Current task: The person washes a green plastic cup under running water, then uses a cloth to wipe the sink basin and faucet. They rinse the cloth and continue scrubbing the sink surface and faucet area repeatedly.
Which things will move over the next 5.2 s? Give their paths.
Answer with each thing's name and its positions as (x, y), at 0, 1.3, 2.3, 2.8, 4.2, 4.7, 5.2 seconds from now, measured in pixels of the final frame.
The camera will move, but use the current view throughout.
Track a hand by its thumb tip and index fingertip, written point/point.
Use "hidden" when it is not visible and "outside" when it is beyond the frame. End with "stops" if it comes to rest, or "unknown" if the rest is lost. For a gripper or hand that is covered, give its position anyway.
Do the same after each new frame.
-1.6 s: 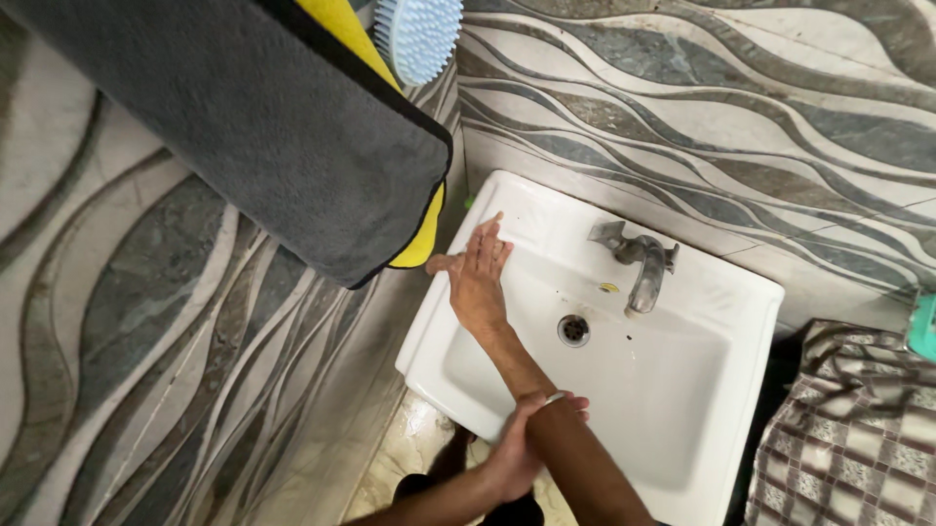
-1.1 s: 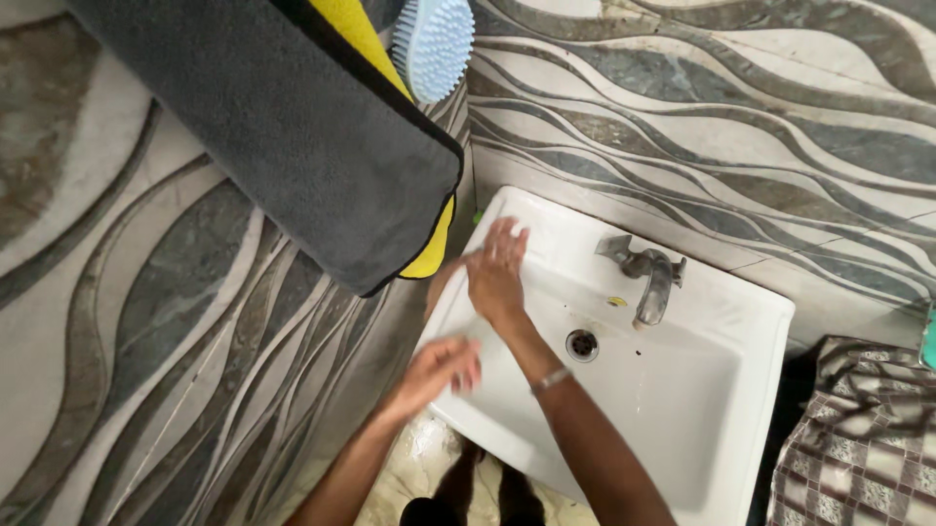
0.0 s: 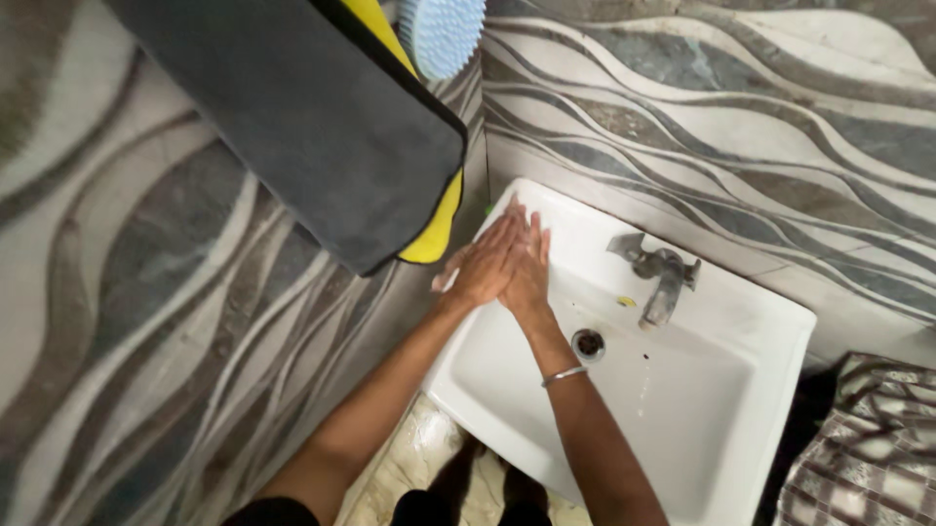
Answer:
small tan cleaning cloth: (446, 273) (467, 321) (453, 316) (450, 264) (485, 287) (495, 348) (495, 368)
left hand: (516, 251)/(514, 222) (473, 311)/(461, 269) (455, 299)/(442, 269) (443, 282)/(440, 262) (511, 332)/(524, 311) (520, 398)/(527, 394) (514, 387)/(511, 380)
right hand: (479, 262)/(507, 219) (448, 340)/(464, 304) (442, 351)/(461, 315) (454, 273)/(458, 249) (506, 356)/(505, 326) (525, 417)/(520, 401) (518, 423)/(518, 414)

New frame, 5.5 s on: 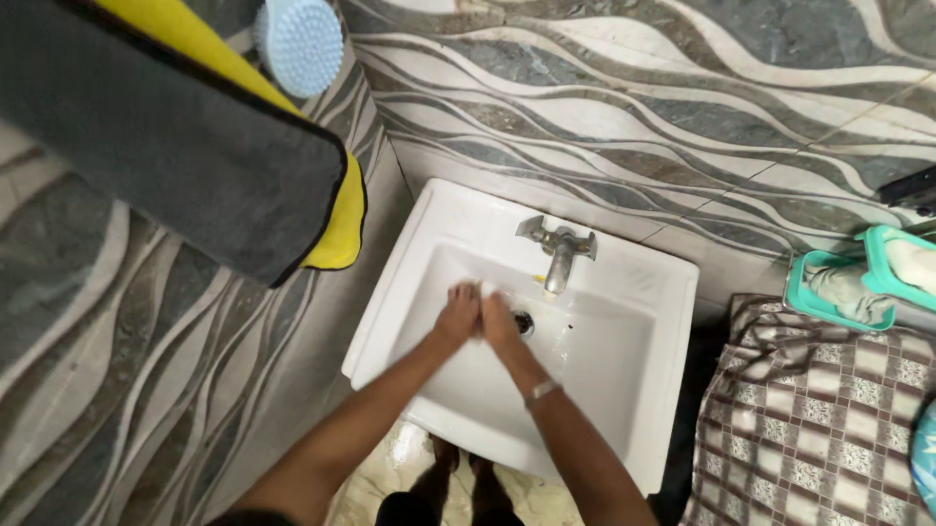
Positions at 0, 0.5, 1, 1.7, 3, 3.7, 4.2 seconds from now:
small tan cleaning cloth: (471, 292) (487, 327) (507, 350) (526, 364) (551, 382) (478, 348) (475, 290)
left hand: (480, 328)/(481, 310) (492, 358)/(493, 348) (514, 391)/(514, 388) (542, 410)/(541, 404) (528, 407)/(549, 383) (483, 362)/(481, 350) (462, 341)/(465, 306)
right hand: (478, 316)/(479, 315) (504, 360)/(502, 361) (522, 399)/(525, 395) (545, 413)/(561, 409) (522, 414)/(518, 395) (482, 379)/(465, 344) (460, 328)/(460, 287)

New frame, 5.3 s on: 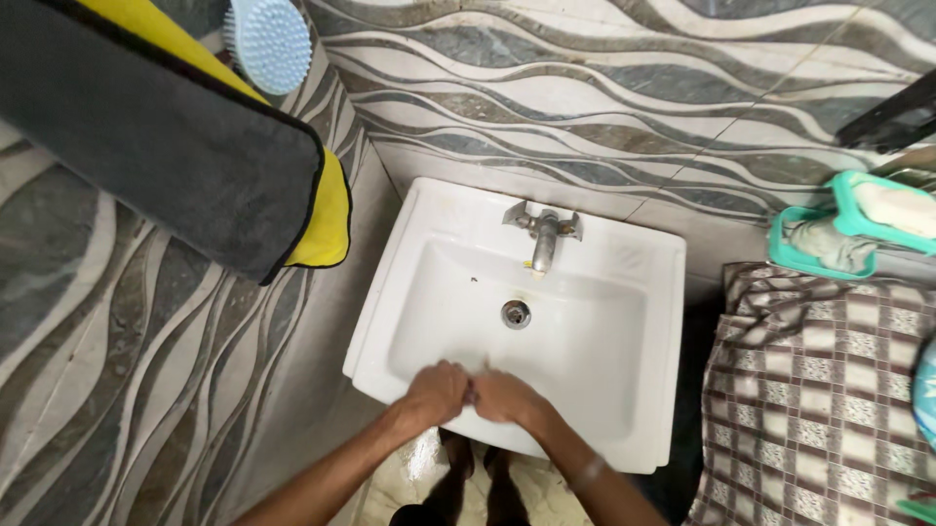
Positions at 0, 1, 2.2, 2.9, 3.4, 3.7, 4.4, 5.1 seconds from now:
small tan cleaning cloth: (474, 386) (576, 359) (617, 399) (691, 376) (676, 258) (666, 366) (521, 262) (576, 258)
left hand: (460, 394)/(456, 392) (548, 383)/(551, 379) (617, 432)/(634, 421) (648, 426)/(683, 392) (645, 330)/(666, 295) (630, 433)/(665, 396) (515, 298)/(511, 261) (561, 289)/(562, 260)
right hand: (468, 399)/(468, 384) (570, 366)/(577, 351) (645, 433)/(632, 402) (660, 430)/(678, 396) (638, 325)/(658, 277) (634, 428)/(654, 389) (525, 261)/(537, 240) (564, 283)/(565, 257)

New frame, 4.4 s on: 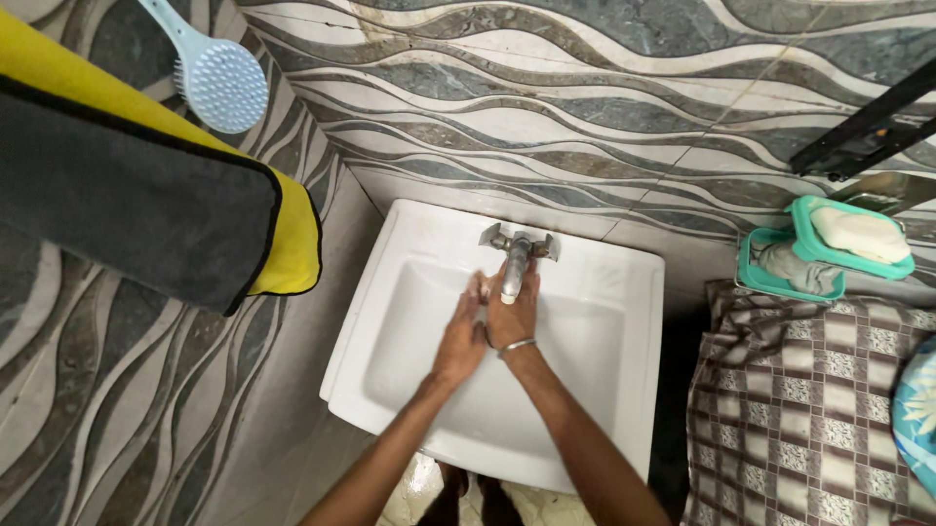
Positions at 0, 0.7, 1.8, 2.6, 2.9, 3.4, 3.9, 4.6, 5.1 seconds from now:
small tan cleaning cloth: (486, 288) (538, 284) (442, 304) (439, 375) (439, 375) (485, 371) (494, 368) (485, 399) (413, 329)
left hand: (485, 321)/(482, 285) (531, 312)/(533, 283) (441, 336)/(446, 315) (487, 376)/(515, 376) (534, 452)/(561, 459) (487, 373)/(498, 347) (468, 406)/(474, 401) (442, 469)/(450, 415) (422, 429)/(411, 404)
right hand: (497, 283)/(509, 262) (536, 305)/(536, 279) (438, 350)/(429, 330) (490, 320)/(479, 318) (534, 253)/(515, 259) (506, 328)/(506, 327) (491, 383)/(479, 360) (485, 418)/(476, 408) (423, 350)/(421, 331)

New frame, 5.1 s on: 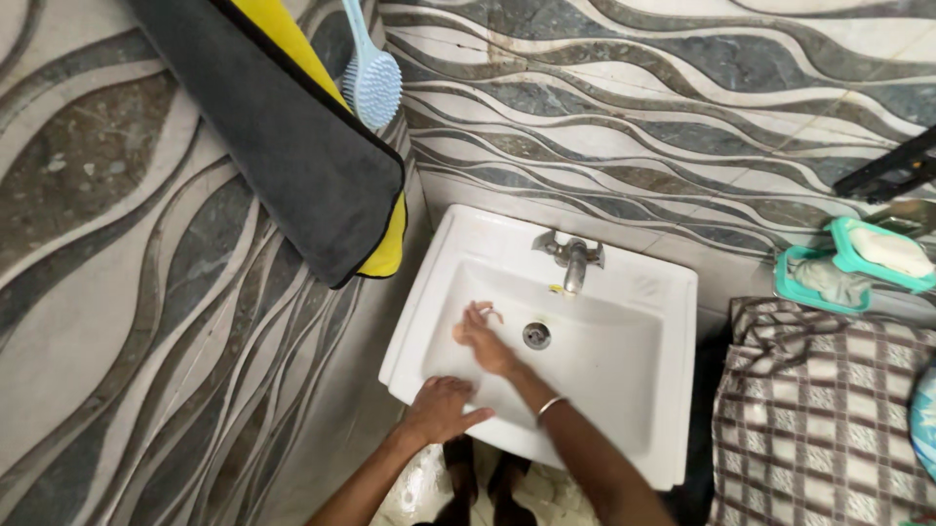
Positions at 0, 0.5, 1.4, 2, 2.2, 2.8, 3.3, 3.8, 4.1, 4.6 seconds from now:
small tan cleaning cloth: (468, 324) (597, 424) (506, 405) (655, 414) (679, 328) (668, 351) (582, 300) (575, 271) (548, 237) (565, 244)
left hand: (488, 413)/(472, 392) (476, 394)/(467, 391) (469, 385)/(465, 390) (545, 429)/(530, 418) (583, 441)/(584, 427) (584, 429)/(559, 432) (578, 427)/(554, 436) (526, 324)/(528, 319) (561, 252)/(566, 246) (569, 243)/(571, 234)
right hand: (478, 344)/(475, 327) (599, 437)/(582, 419) (503, 420)/(496, 395) (652, 431)/(657, 405) (666, 336)/(679, 311) (666, 358)/(656, 335) (588, 295)/(579, 284) (599, 273)/(593, 267) (573, 234)/(584, 239) (578, 244)/(574, 234)

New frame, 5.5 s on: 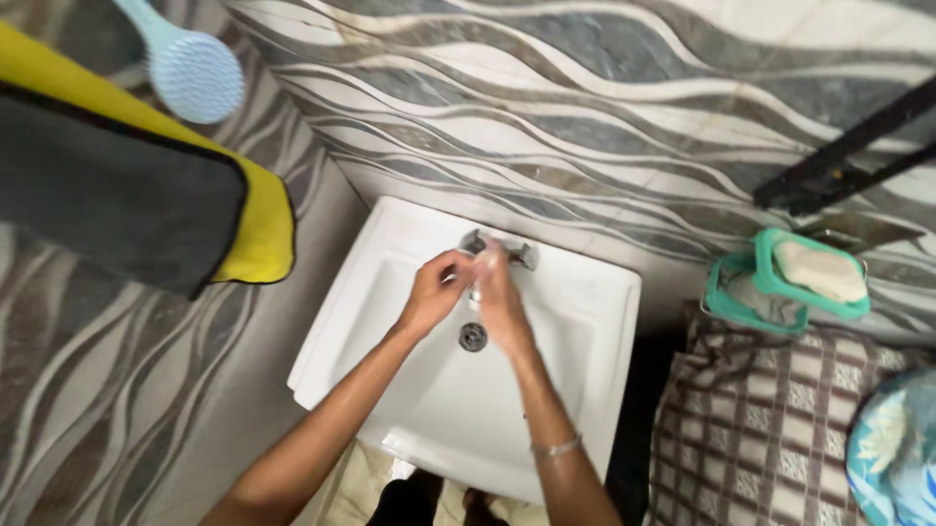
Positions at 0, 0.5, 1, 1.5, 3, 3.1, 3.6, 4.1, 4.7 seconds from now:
small tan cleaning cloth: (483, 260) (481, 261) (480, 258) (479, 310) (446, 218) (445, 216) (461, 225) (476, 230) (474, 235)
left hand: (475, 273)/(475, 274) (474, 270)/(471, 276) (468, 258)/(463, 268) (452, 310)/(458, 294) (452, 243)/(455, 227) (451, 243)/(450, 226) (467, 252)/(466, 241) (480, 234)/(481, 221) (476, 239)/(481, 221)
right hand: (487, 264)/(493, 242) (483, 268)/(492, 244) (481, 260)/(488, 231) (454, 342)/(474, 297) (499, 372)/(509, 344) (499, 371)/(507, 343) (497, 366)/(501, 339) (500, 371)/(505, 345) (497, 380)/(500, 355)

